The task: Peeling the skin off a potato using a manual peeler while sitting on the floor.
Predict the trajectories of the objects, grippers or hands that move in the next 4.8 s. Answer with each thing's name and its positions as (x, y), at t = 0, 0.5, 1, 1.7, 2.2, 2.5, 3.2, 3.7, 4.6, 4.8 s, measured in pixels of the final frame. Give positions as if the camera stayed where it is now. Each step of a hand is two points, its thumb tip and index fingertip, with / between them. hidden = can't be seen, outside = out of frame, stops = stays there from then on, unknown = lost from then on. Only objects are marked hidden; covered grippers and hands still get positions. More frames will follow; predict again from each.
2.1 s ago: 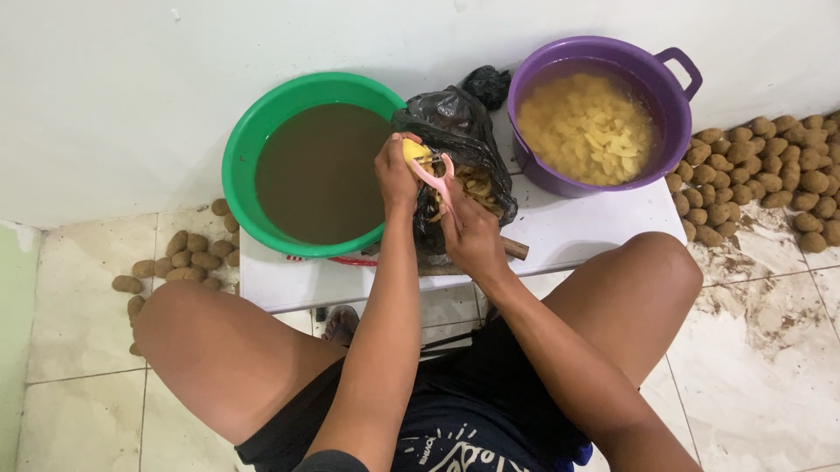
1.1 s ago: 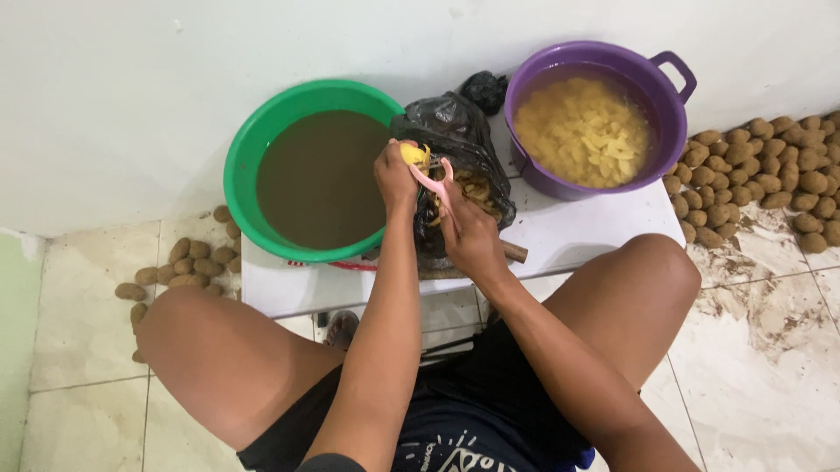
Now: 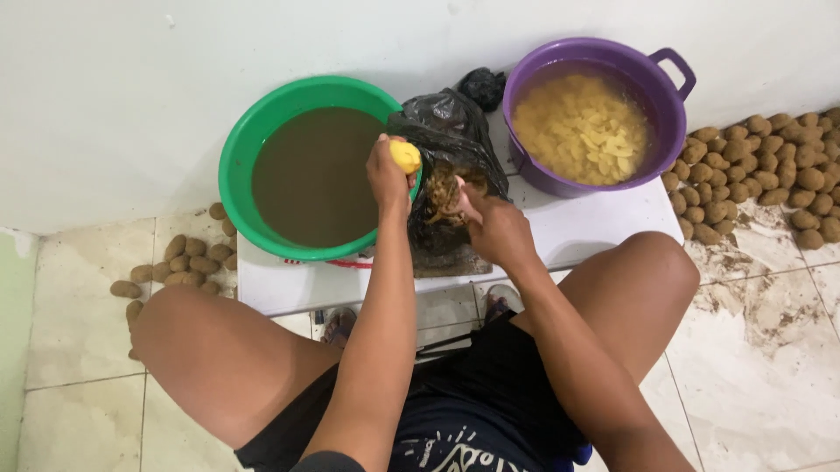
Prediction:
peeled yellow potato: (404, 156) (422, 158) (426, 163) (433, 167) (436, 167) (430, 157) (426, 158) (424, 154) stops
pink Y-shaped peeler: (463, 201) (471, 176) (472, 181) (482, 175) (486, 162) (449, 176) (445, 181) stops
left hand: (383, 136)/(405, 143) (404, 132)/(421, 143) (411, 136)/(426, 150) (421, 139)/(437, 158) (425, 140)/(439, 156) (414, 136)/(432, 147) (405, 135)/(426, 146) (407, 131)/(420, 146) (403, 138)/(419, 148) (400, 138)/(419, 146)
right hand: (474, 223)/(466, 191) (490, 197)/(483, 164) (486, 199)/(480, 168) (491, 192)/(489, 165) (498, 185)/(498, 158) (462, 196)/(458, 165) (456, 203)/(451, 171) stops

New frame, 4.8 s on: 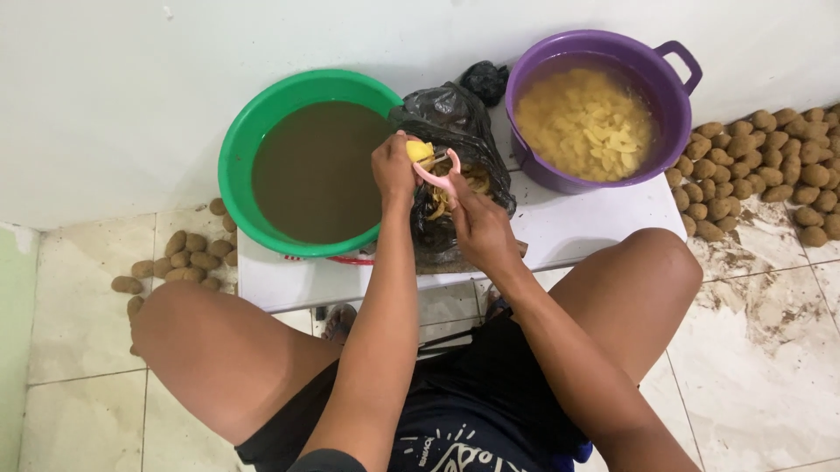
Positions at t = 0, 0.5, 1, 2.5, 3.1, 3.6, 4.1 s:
pink Y-shaped peeler: (444, 181) (447, 189) (475, 180) (439, 180) (438, 183) (434, 182) (452, 173)
right hand: (455, 202)/(452, 170) (457, 207)/(451, 182) (487, 201)/(482, 168) (451, 200)/(450, 167) (448, 202)/(448, 169) (444, 201)/(443, 168) (460, 192)/(463, 163)

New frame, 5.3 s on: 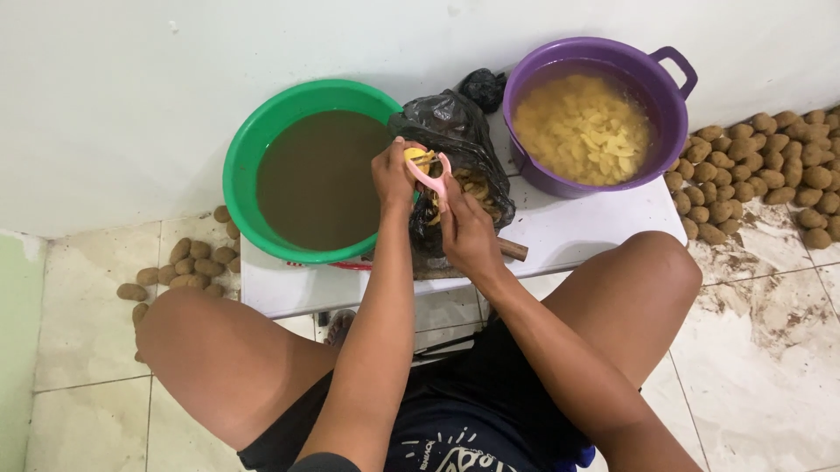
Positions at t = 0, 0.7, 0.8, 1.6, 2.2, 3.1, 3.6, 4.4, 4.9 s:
pink Y-shaped peeler: (437, 184) (436, 183) (436, 184) (436, 186) (436, 187) (434, 188) (435, 188) (455, 178) (463, 191)
right hand: (446, 204)/(447, 171) (444, 203)/(446, 170) (444, 203)/(447, 172) (443, 207)/(446, 172) (445, 207)/(447, 174) (443, 208)/(446, 175) (443, 208)/(445, 177) (455, 187)/(457, 152) (478, 209)/(467, 183)

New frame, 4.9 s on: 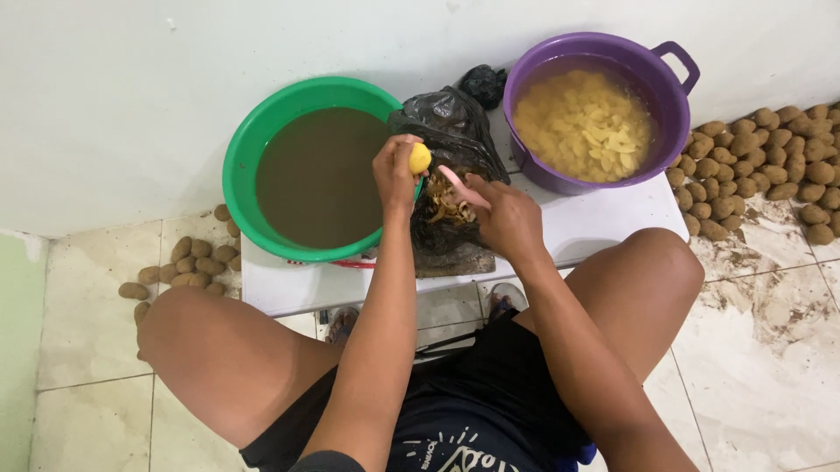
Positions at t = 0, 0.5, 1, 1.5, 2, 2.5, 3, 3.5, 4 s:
pink Y-shaped peeler: (463, 190) (469, 172) (445, 180) (445, 184) (444, 186) (461, 179) (467, 187) (472, 182) (458, 172)
left hand: (407, 140)/(420, 142) (411, 149)/(427, 140) (418, 141)/(435, 153) (413, 141)/(432, 155) (407, 141)/(427, 154) (395, 135)/(419, 146) (446, 156)/(424, 138) (440, 153)/(422, 139) (411, 139)/(431, 136)
right hand: (478, 208)/(467, 182) (485, 190)/(480, 159) (461, 196)/(449, 169) (459, 199)/(450, 178) (458, 197)/(449, 174) (470, 194)/(465, 174) (475, 202)/(473, 171) (478, 198)/(482, 169) (470, 186)/(470, 162)

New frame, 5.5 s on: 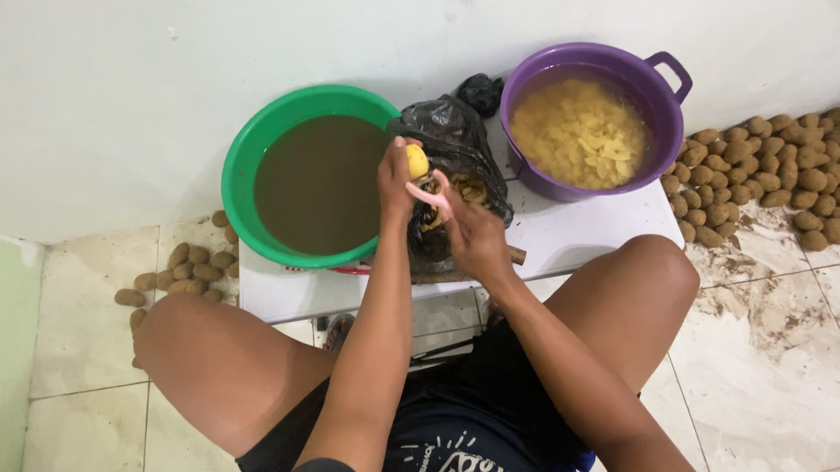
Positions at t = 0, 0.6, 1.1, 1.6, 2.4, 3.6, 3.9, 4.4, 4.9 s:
pink Y-shaped peeler: (437, 198) (447, 183) (442, 202) (465, 187) (468, 189) (465, 193) (468, 192) (466, 196) (477, 180)
left hand: (398, 140)/(419, 146) (407, 146)/(432, 154) (399, 141)/(428, 151) (431, 159)/(432, 149) (448, 170)/(437, 150) (451, 167)/(436, 149) (444, 170)/(436, 158) (437, 175)/(436, 154) (438, 175)/(434, 155)
right hand: (445, 214)/(443, 185) (456, 200)/(456, 172) (451, 216)/(446, 190) (471, 200)/(468, 173) (475, 203)/(472, 175) (472, 209)/(468, 181) (478, 205)/(474, 177) (474, 211)/(472, 184) (482, 198)/(484, 170)

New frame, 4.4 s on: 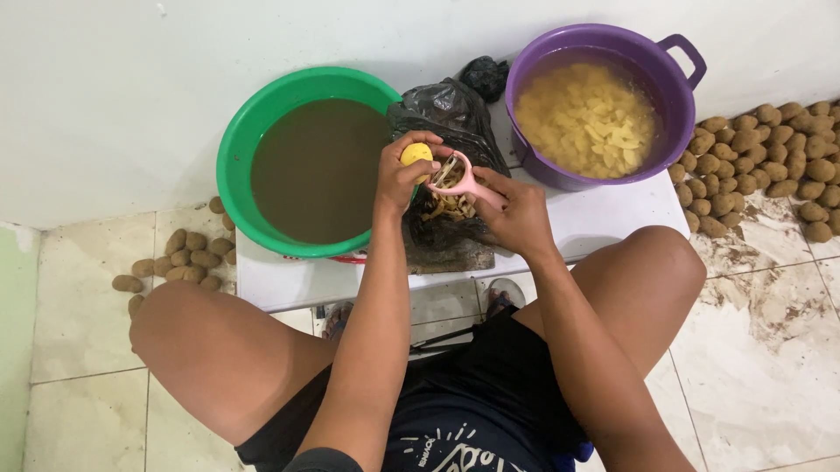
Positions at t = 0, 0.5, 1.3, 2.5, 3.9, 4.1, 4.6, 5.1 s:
peeled yellow potato: (416, 156) (416, 157) (430, 162) (432, 168) (427, 163) stops
pink Y-shaped peeler: (467, 185) (479, 169) (474, 178) (472, 179) (452, 179) (448, 181) stops
left hand: (438, 164)/(437, 142) (439, 164)/(435, 143) (452, 171)/(447, 152) (453, 176)/(454, 145) (414, 142)/(439, 152) (409, 141)/(435, 151) stops
right hand: (476, 201)/(474, 173) (484, 188)/(487, 159) (483, 194)/(484, 166) (479, 192)/(481, 168) (463, 193)/(456, 164) (462, 198)/(454, 168) (454, 199)/(453, 166) (449, 198)/(448, 165)

